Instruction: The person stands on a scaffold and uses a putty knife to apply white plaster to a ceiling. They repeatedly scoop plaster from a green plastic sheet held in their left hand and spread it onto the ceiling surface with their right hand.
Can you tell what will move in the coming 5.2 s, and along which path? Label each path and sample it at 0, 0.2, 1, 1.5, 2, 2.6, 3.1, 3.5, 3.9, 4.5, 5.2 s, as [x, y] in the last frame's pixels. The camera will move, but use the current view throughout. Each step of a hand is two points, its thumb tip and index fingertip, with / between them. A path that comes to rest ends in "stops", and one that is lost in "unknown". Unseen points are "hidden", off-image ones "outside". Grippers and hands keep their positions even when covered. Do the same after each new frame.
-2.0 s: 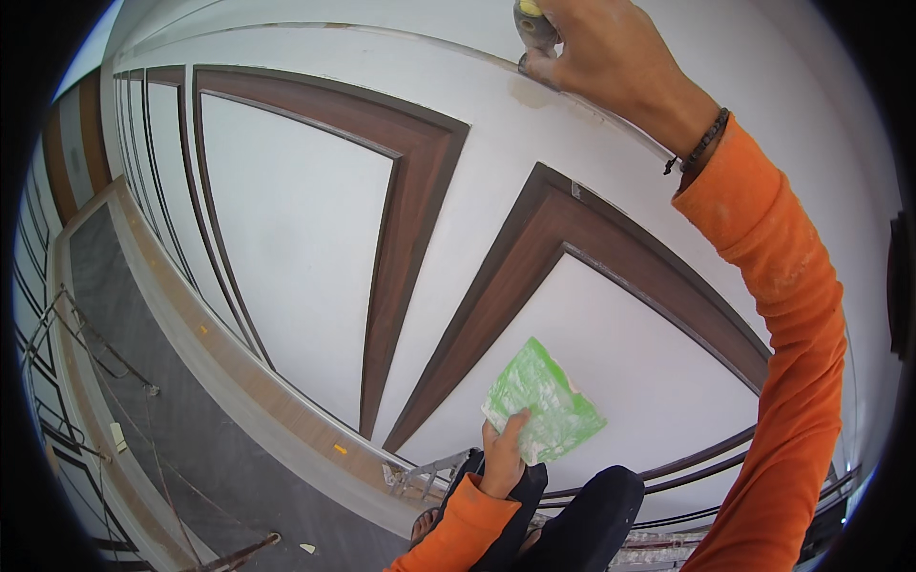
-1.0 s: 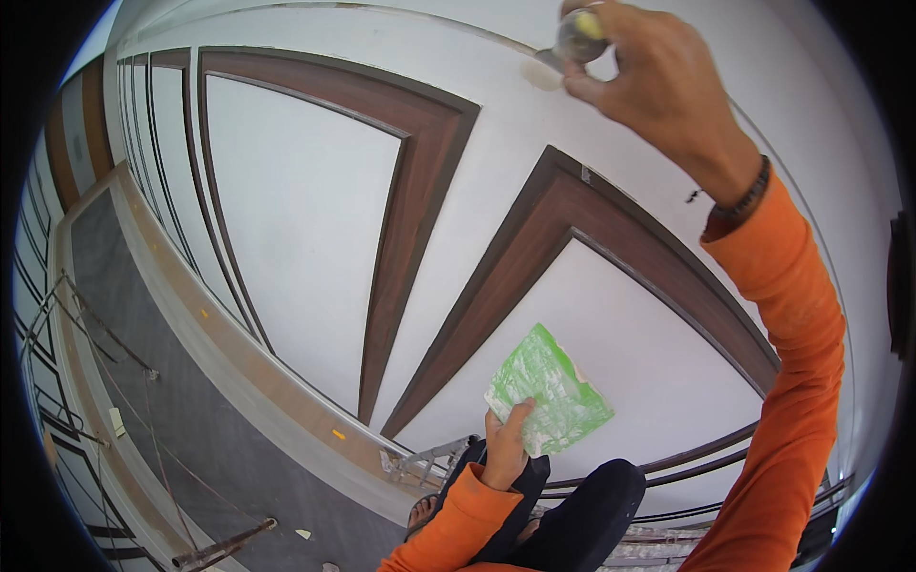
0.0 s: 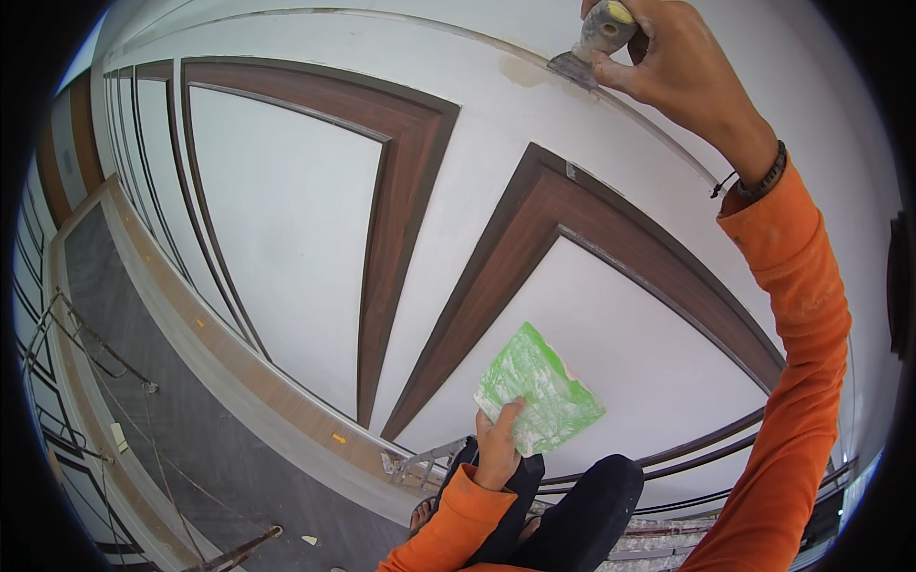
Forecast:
putty knife with grey and yellow handle: [594, 43] [596, 41] [578, 49] [635, 70] [640, 69] [636, 76] [616, 73] [630, 123] [769, 223] [623, 391] [754, 159]
green plastic sheet with plaster: [538, 392] [539, 391] [537, 391] [532, 392] [534, 391] [533, 392] [532, 392] [531, 393] [530, 393] [559, 403] [592, 439]
right hand: [583, 57]/[608, 38] [581, 57]/[608, 40] [584, 68]/[588, 42] [634, 85]/[635, 50] [641, 89]/[648, 58] [638, 94]/[635, 53] [621, 89]/[613, 53] [644, 148]/[641, 120] [779, 275]/[820, 265] [634, 415]/[611, 398] [780, 182]/[802, 152]

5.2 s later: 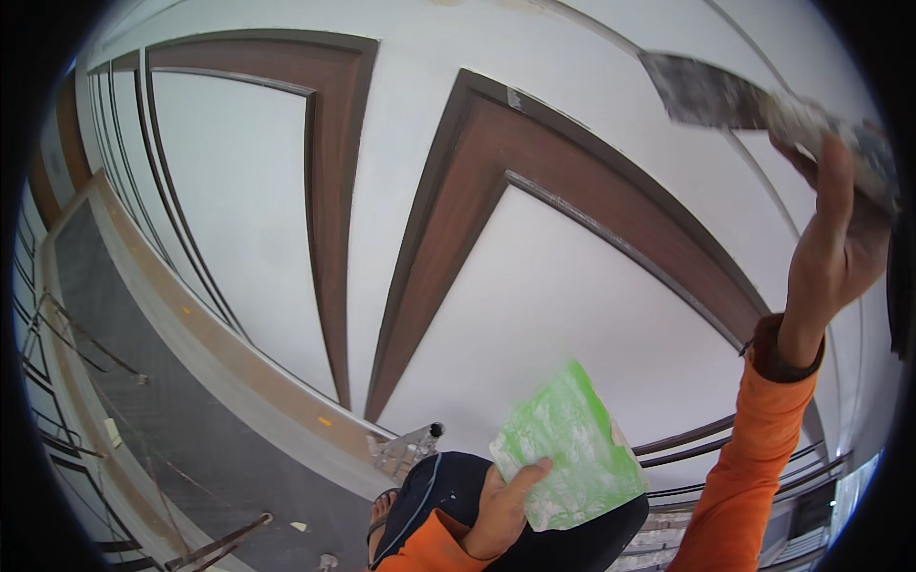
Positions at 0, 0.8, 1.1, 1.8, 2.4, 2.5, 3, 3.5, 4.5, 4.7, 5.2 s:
putty knife with grey and yellow handle: [780, 117] outside outside outside outside outside outside outside outside outside outside
right hand: [815, 150]/[838, 116] outside outside outside outside outside outside outside outside outside outside

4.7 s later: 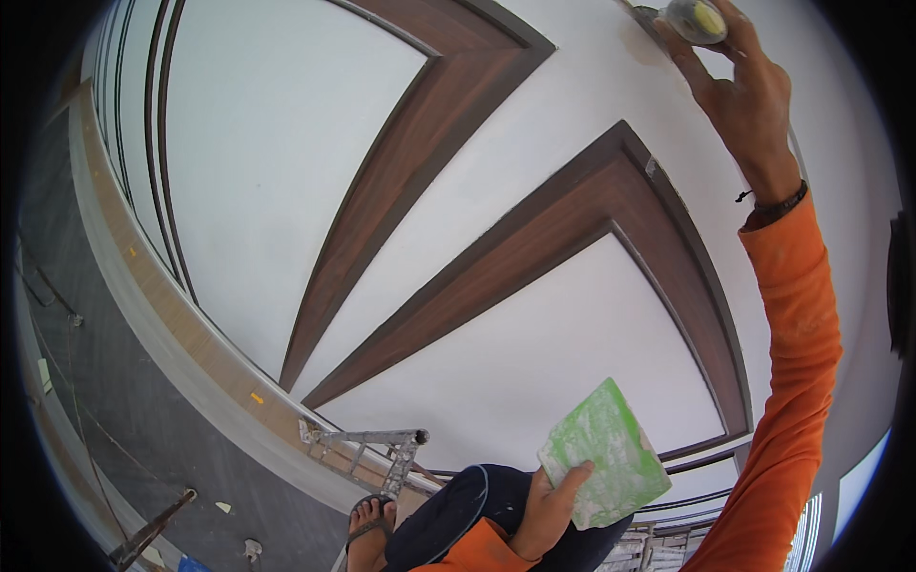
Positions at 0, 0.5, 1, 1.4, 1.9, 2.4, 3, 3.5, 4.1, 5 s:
putty knife with grey and yellow handle: [676, 19] [706, 12] [681, 0] outside [726, 14] [803, 115] [770, 96] [754, 94] [824, 225] [657, 428]
green plastic sheet with plaster: [603, 456] [602, 455] [600, 455] [597, 453] [600, 455] [569, 437] [558, 419] [555, 420] [550, 418] [560, 421]
left hand: [587, 463]/[589, 450] [583, 460]/[586, 446] [582, 465]/[578, 444] [579, 464]/[576, 444] [580, 463]/[580, 447] [549, 440]/[546, 422] [542, 432]/[536, 408] [534, 423]/[531, 407] [532, 419]/[530, 402] [545, 439]/[574, 399]
right hand: [661, 23]/outside [699, 14]/outside outside outside [691, 15]/outside [798, 131]/[847, 118] [749, 110]/[787, 80] [735, 111]/[765, 70] [820, 237]/[861, 235] [677, 433]/[663, 427]

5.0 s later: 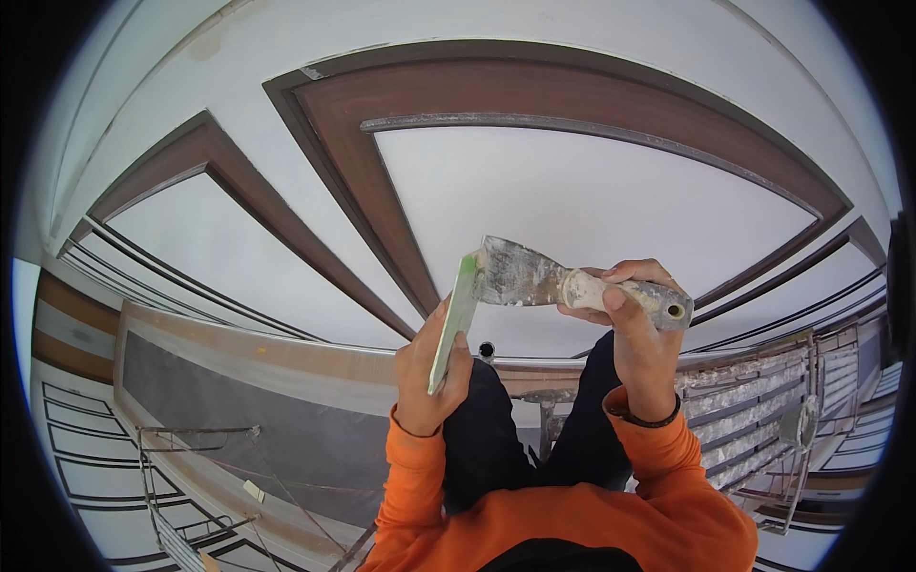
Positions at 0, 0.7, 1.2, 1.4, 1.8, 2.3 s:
putty knife with grey and yellow handle: [580, 287] [345, 57] [265, 67] [264, 65] [281, 73] [263, 36]
green plastic sheet with plaster: [455, 320] [538, 302] stops
left hand: [459, 339]/[447, 297] [535, 318]/[527, 296] stops
right hand: [609, 288]/[610, 278] [382, 108]/[320, 69] [283, 85]/[257, 77] [284, 82]/[258, 72] [306, 94]/[276, 84] [295, 34]/[241, 33]

